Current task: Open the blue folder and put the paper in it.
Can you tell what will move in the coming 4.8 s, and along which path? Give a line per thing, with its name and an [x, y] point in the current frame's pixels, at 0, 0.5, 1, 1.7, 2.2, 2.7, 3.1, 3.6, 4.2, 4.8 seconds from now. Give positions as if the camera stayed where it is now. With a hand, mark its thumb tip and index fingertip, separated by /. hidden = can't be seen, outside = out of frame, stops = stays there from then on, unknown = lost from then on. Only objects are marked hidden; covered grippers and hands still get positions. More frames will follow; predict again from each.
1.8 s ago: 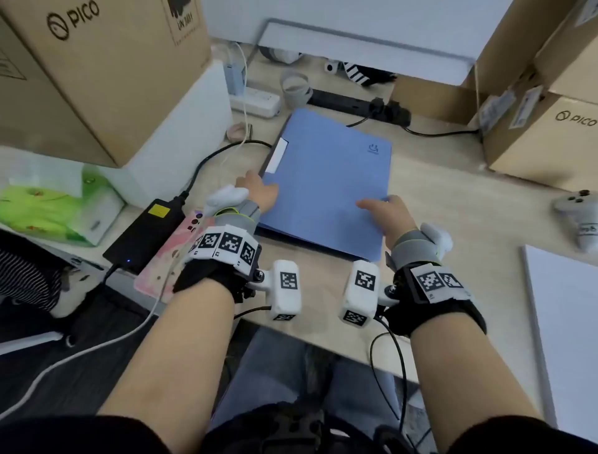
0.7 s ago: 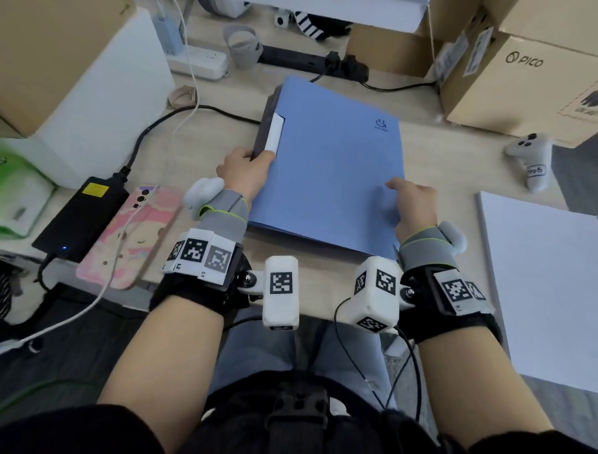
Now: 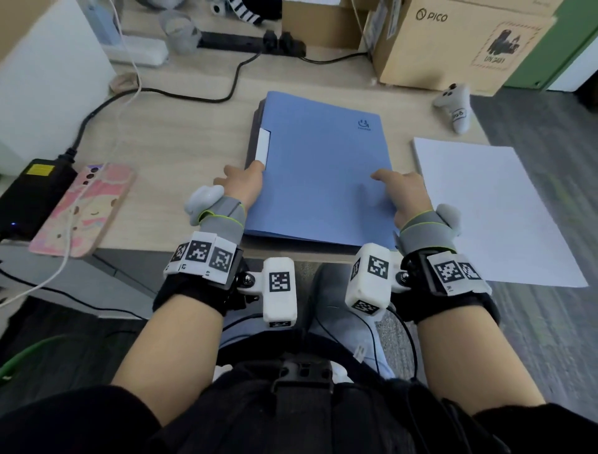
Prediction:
blue folder with white clip: [320, 168] [330, 172] [334, 169] [347, 121] [345, 122] [341, 131] [341, 148] [359, 156] [360, 160] [368, 163]
dark gray flat package: [255, 131] [268, 133] [281, 125] stops
left hand: [262, 163]/[242, 175] [268, 171]/[251, 177] [289, 160]/[286, 158] [276, 124]/[276, 98] [272, 126]/[266, 94] [245, 125]/[251, 98] [218, 103]/[210, 92] [267, 133]/[253, 116] [297, 156]/[299, 135] [299, 158]/[295, 142]
right hand: [372, 172]/[383, 177] [373, 176]/[385, 179] [355, 180]/[388, 169] [393, 141]/[403, 158] [406, 155]/[408, 155] [406, 167]/[403, 160] [409, 174]/[417, 175] [423, 190]/[421, 181] [416, 177]/[413, 185] [449, 192]/[439, 170]

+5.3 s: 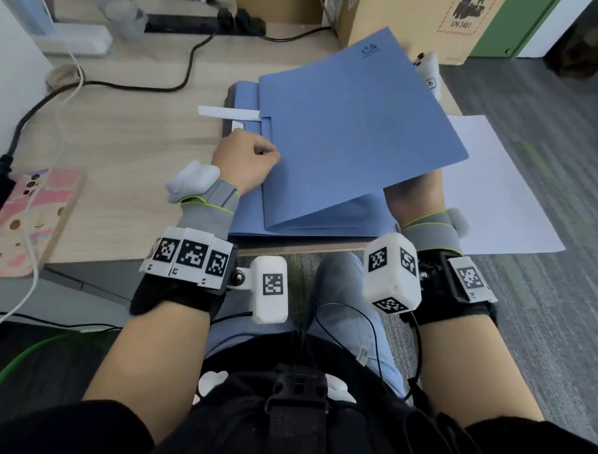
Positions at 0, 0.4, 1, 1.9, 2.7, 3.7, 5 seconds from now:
blue folder with white clip: [348, 145] [313, 142] [280, 147] [280, 151] [278, 153] [260, 147] [243, 156]
white paper sheets: [486, 183] [486, 183] [486, 183] [486, 183] [486, 183] [486, 183] [444, 180]
left hand: [274, 152]/[278, 151] [272, 150]/[271, 135] [70, 162]/[86, 151] [168, 155]/[166, 144] [256, 190]/[233, 140] [345, 153]/[338, 148] [439, 179]/[443, 174]
right hand: [399, 140]/[398, 130] [281, 94]/[266, 87] [202, 159]/[225, 123] [205, 157]/[221, 135] [261, 159]/[250, 142] [373, 123]/[368, 132] [488, 190]/[515, 172]

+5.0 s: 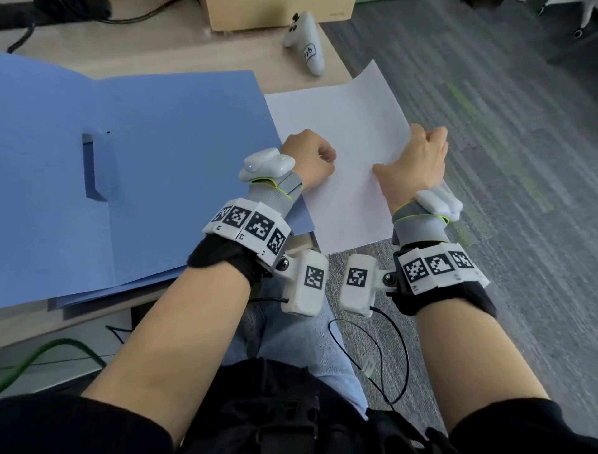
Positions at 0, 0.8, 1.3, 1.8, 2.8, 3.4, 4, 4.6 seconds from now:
white paper sheets: [353, 154] [348, 136] [350, 135] [364, 140] [378, 84] [269, 48] [216, 51] [187, 113]
left hand: [330, 164]/[336, 157] [346, 145]/[350, 153] [347, 142]/[351, 151] [344, 141]/[346, 153] [299, 79]/[291, 59] [144, 38]/[135, 39] [110, 89]/[122, 72] [57, 119]/[78, 111]
right hand: [383, 165]/[406, 140] [348, 144]/[355, 128] [353, 141]/[361, 126] [395, 140]/[392, 120] [454, 131]/[469, 86] [314, 111]/[318, 124] [250, 131]/[258, 122] [236, 152]/[244, 139]

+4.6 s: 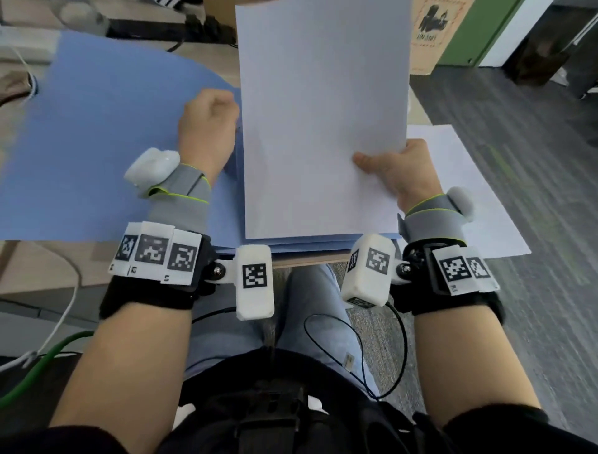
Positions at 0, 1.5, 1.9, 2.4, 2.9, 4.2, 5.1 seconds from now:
blue folder with white clip: [220, 168] [228, 162] [230, 162] [239, 165] [239, 160] [329, 139] [311, 164]
white paper sheets: [323, 122] [300, 163] [297, 167] [293, 161] [293, 161] [293, 161] hidden
left hand: [237, 108]/[248, 105] [221, 174]/[244, 163] [228, 173]/[247, 164] [180, 161]/[198, 148] [10, 152]/[20, 123] [249, 158]/[281, 145] [263, 170]/[280, 167]
right hand: [352, 159]/[362, 150] [322, 178]/[350, 166] [323, 183]/[349, 140] [226, 182]/[250, 184] [198, 166]/[220, 162] [315, 145]/[320, 136] [392, 177]/[388, 177]

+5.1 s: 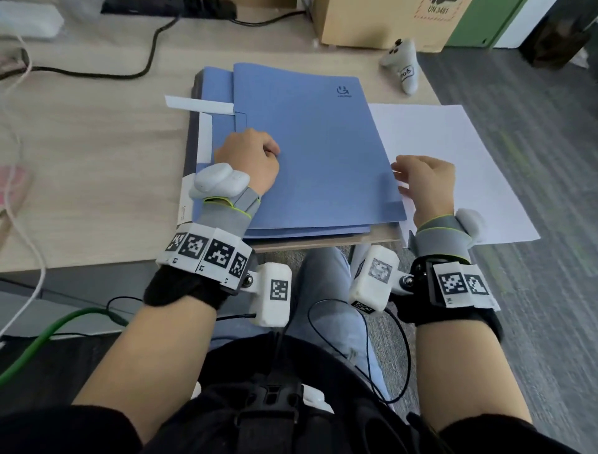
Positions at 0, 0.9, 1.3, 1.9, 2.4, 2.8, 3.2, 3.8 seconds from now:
blue folder with white clip: [313, 148] [304, 141] [294, 119] [285, 115] [274, 100] [267, 97] [258, 95] [222, 94]
left hand: [260, 150]/[279, 147] [260, 145]/[267, 145] [181, 94]/[183, 71] [150, 81]/[167, 73] [161, 82]/[150, 92] [167, 103]/[149, 92] [163, 96]/[155, 89] [138, 128]/[147, 132]
right hand: [395, 158]/[391, 158] [362, 141]/[359, 129] [350, 138]/[351, 112] [343, 134]/[344, 107] [335, 135]/[337, 107] [330, 127]/[331, 97] [318, 125]/[318, 95] [278, 114]/[274, 92]

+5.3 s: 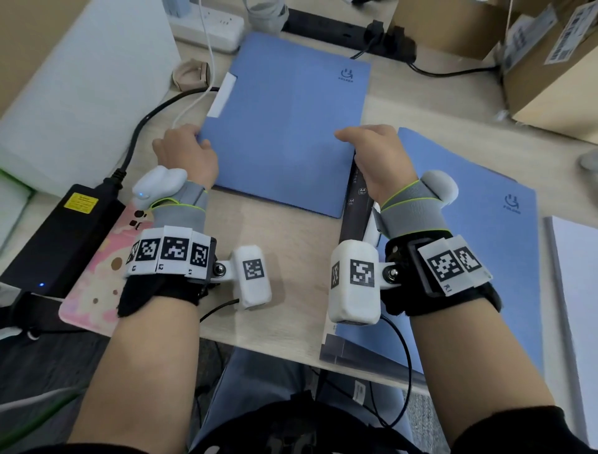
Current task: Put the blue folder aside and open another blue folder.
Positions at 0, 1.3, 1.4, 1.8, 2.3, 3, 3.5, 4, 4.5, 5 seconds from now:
blue folder with white clip: [458, 243] [439, 263] [443, 265] [451, 265] [474, 273] [512, 242] [512, 252] [510, 263] [500, 259] [524, 274]
left hand: [198, 142]/[204, 142] [389, 236]/[361, 242] [400, 246]/[366, 241] [414, 265]/[396, 252] [421, 246]/[425, 238] [421, 224]/[440, 178] [385, 218]/[410, 185] [352, 175]/[334, 146] [433, 246]/[442, 213] [429, 241]/[453, 219]
right hand: [327, 131]/[337, 132] [462, 227]/[486, 201] [474, 245]/[520, 222] [499, 274]/[551, 260] [536, 284]/[597, 260] outside outside outside [597, 307]/[597, 277] outside

